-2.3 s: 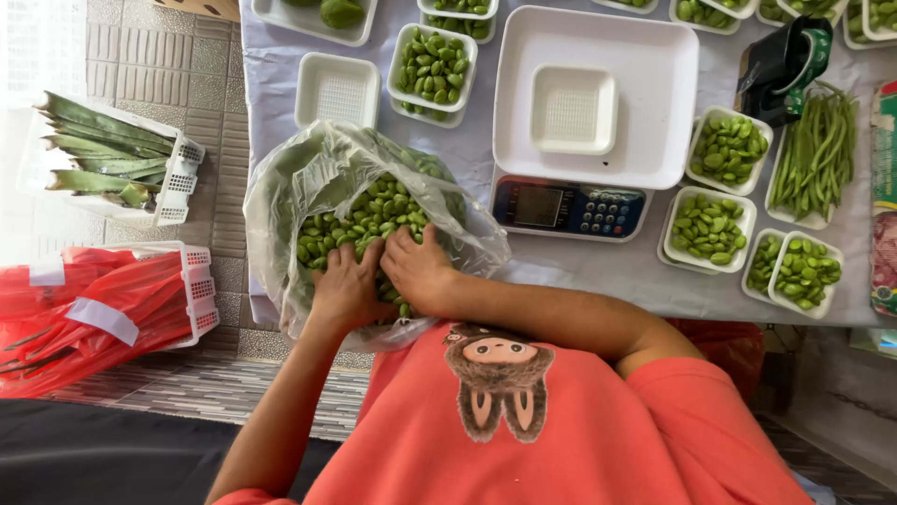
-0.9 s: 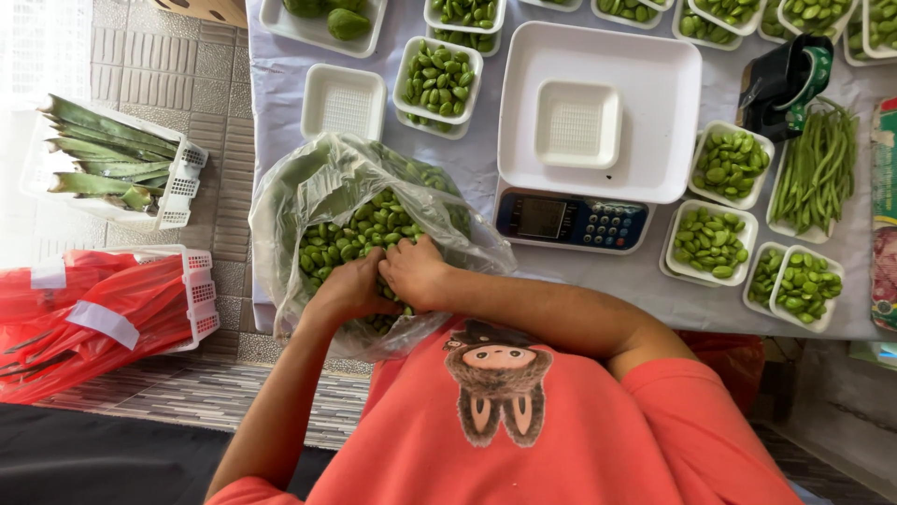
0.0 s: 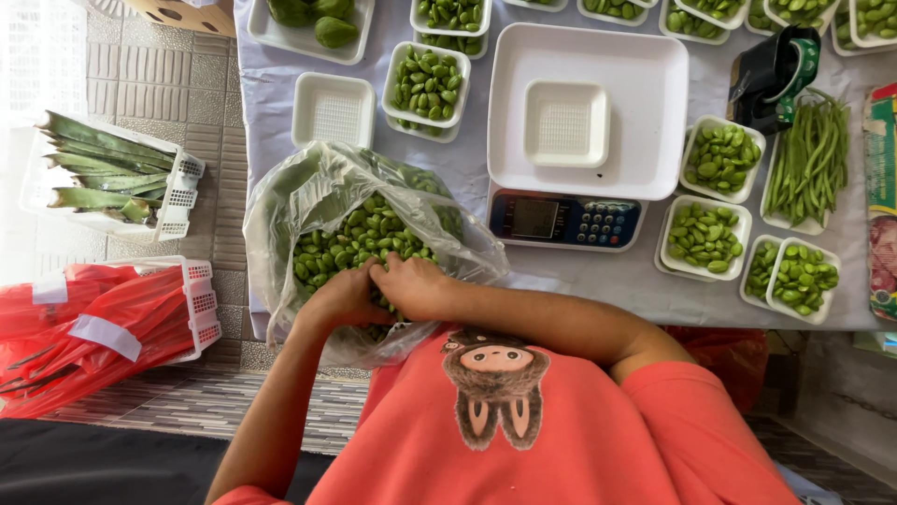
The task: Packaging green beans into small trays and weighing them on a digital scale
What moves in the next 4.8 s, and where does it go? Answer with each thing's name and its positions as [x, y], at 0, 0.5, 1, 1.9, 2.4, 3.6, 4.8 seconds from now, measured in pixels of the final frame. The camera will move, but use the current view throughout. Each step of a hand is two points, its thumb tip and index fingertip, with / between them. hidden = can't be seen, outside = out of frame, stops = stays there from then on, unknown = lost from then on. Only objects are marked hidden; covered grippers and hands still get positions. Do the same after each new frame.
large handful of green beans: hidden [375, 277] [374, 268] [381, 252] [500, 161] [583, 126] [585, 121]
left hand: [393, 325]/[379, 275] [392, 308]/[378, 266] [388, 296]/[382, 258] [395, 287]/[377, 251] [488, 186]/[474, 161] [548, 127]/[563, 93] [486, 180]/[493, 175]
right hand: [401, 288]/[377, 264] [390, 285]/[376, 262] [361, 272]/[371, 259] [368, 258]/[369, 237] [479, 156]/[479, 149] [599, 112]/[586, 103] [621, 108]/[595, 95]

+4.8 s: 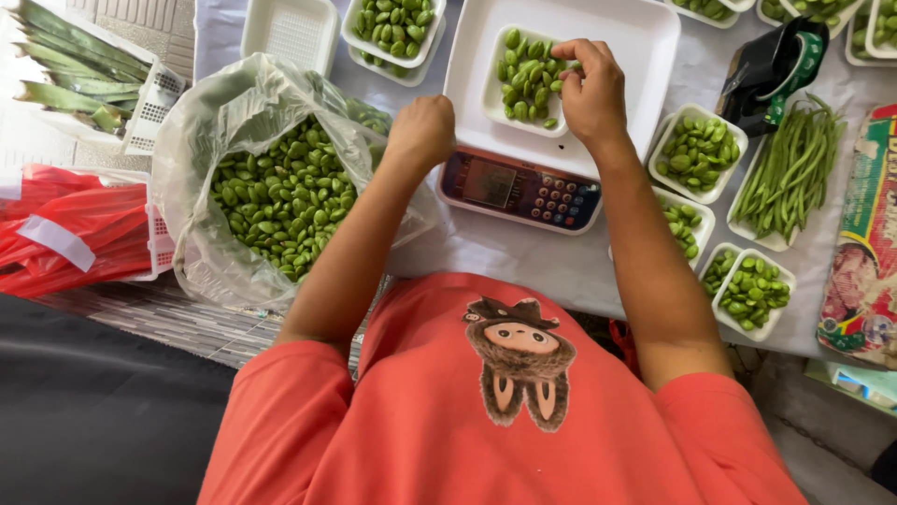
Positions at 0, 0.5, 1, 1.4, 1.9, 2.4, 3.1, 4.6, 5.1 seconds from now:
left hand: [432, 132]/[441, 129] [428, 148]/[434, 152] [425, 150]/[428, 149] [421, 150]/[431, 150] [410, 137]/[422, 149] [504, 60]/[514, 60] [525, 78]/[518, 72] [359, 129]/[357, 128] [269, 178]/[275, 181]
right hand: [580, 75]/[554, 54] [590, 78]/[563, 58] [594, 82]/[572, 63] [597, 78]/[567, 62] [581, 85]/[553, 68] [584, 78]/[567, 56] [580, 88]/[571, 70] [613, 136]/[604, 122] [515, 123]/[500, 112]

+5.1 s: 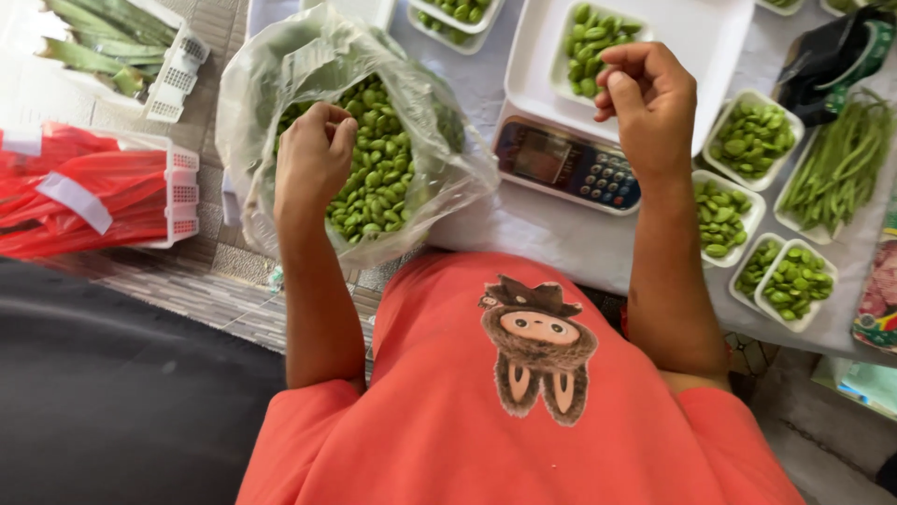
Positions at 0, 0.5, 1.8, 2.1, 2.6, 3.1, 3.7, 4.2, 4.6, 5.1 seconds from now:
small handful of green beans: hidden hidden hidden hidden hidden hidden hidden [363, 171] [365, 162] [375, 145]
left hand: [349, 122]/[350, 127] [367, 203]/[355, 151] [379, 235]/[368, 160] [387, 231]/[364, 153] [390, 216]/[367, 159] [387, 222]/[369, 157] [385, 212]/[372, 167] [384, 188]/[368, 163] [380, 175]/[369, 158] [378, 161]/[372, 150]
right hand: [617, 75]/[603, 62] [376, 210]/[359, 169] [389, 217]/[367, 181] [383, 196]/[365, 157] [387, 204]/[373, 162] [393, 211]/[375, 160] [381, 188]/[378, 161] [381, 169]/[366, 154] [366, 169]/[365, 156] [362, 150]/[365, 141]

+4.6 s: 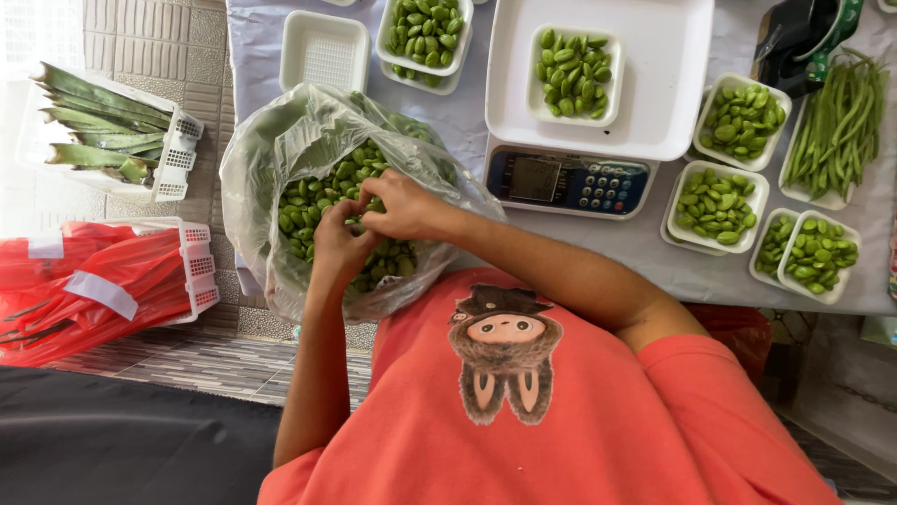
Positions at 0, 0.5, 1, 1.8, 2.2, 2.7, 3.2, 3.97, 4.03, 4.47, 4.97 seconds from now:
small handful of green beans: [363, 216] [370, 199] [371, 196] [379, 194] [425, 164] [593, 45] [605, 44] hidden hidden hidden hidden
left hand: [379, 225]/[366, 210] [376, 213]/[368, 204] [376, 210]/[365, 200] [382, 214]/[370, 199] [431, 190]/[418, 167] [594, 54]/[580, 49] [581, 51]/[579, 31] [583, 59]/[579, 60] [582, 62]/[577, 63] [534, 8]/outside [527, 20]/[535, 26]
right hand: [366, 223]/[362, 211] [358, 208]/[360, 198] [362, 197]/[359, 184] [375, 198]/[369, 183] [420, 172]/[419, 151] [589, 51]/[593, 38] [616, 44]/[616, 36] [631, 54]/[624, 52] [635, 54]/[626, 50] [639, 74]/[636, 59] [650, 72]/[648, 67]

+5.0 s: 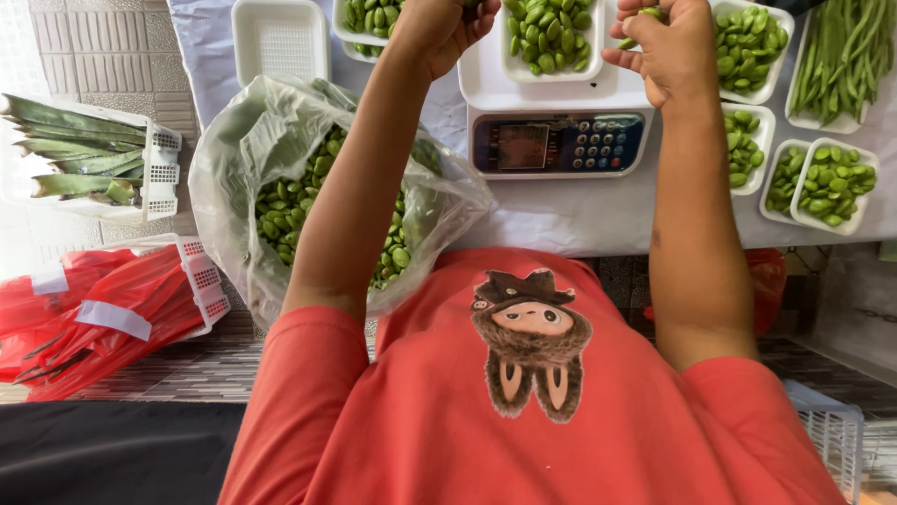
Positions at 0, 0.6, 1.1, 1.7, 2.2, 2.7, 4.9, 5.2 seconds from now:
left hand: outside [458, 39]/[477, 47] [361, 179]/[363, 184] [457, 146]/[462, 145] [516, 73]/[515, 17] [510, 70]/[516, 14] [577, 150]/[598, 114] [572, 143]/[591, 112]
right hand: [624, 19]/[622, 13] [522, 77]/[520, 59] [371, 241]/[352, 220] [594, 73]/[595, 54] [606, 67]/[595, 52] [601, 69]/[605, 59] unknown

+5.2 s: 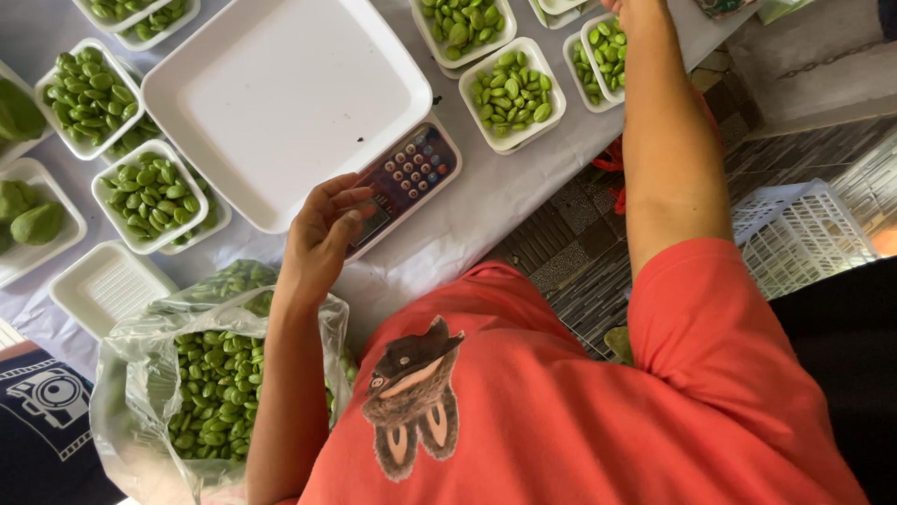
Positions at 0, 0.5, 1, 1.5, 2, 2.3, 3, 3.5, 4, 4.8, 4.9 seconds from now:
small white foam tray: [112, 289] [112, 289] [112, 289] [104, 289] [100, 290] [48, 311] [238, 116] [268, 124] stops
left hand: [354, 218]/[353, 177] [279, 210]/[265, 169] [136, 266]/[116, 275] [167, 281]/[140, 282] [156, 288]/[132, 294] [103, 301]/[40, 317] [251, 174]/[264, 156] [287, 203]/[271, 174] [236, 393]/[229, 375] [242, 386]/[200, 398] [249, 385]/[202, 398]

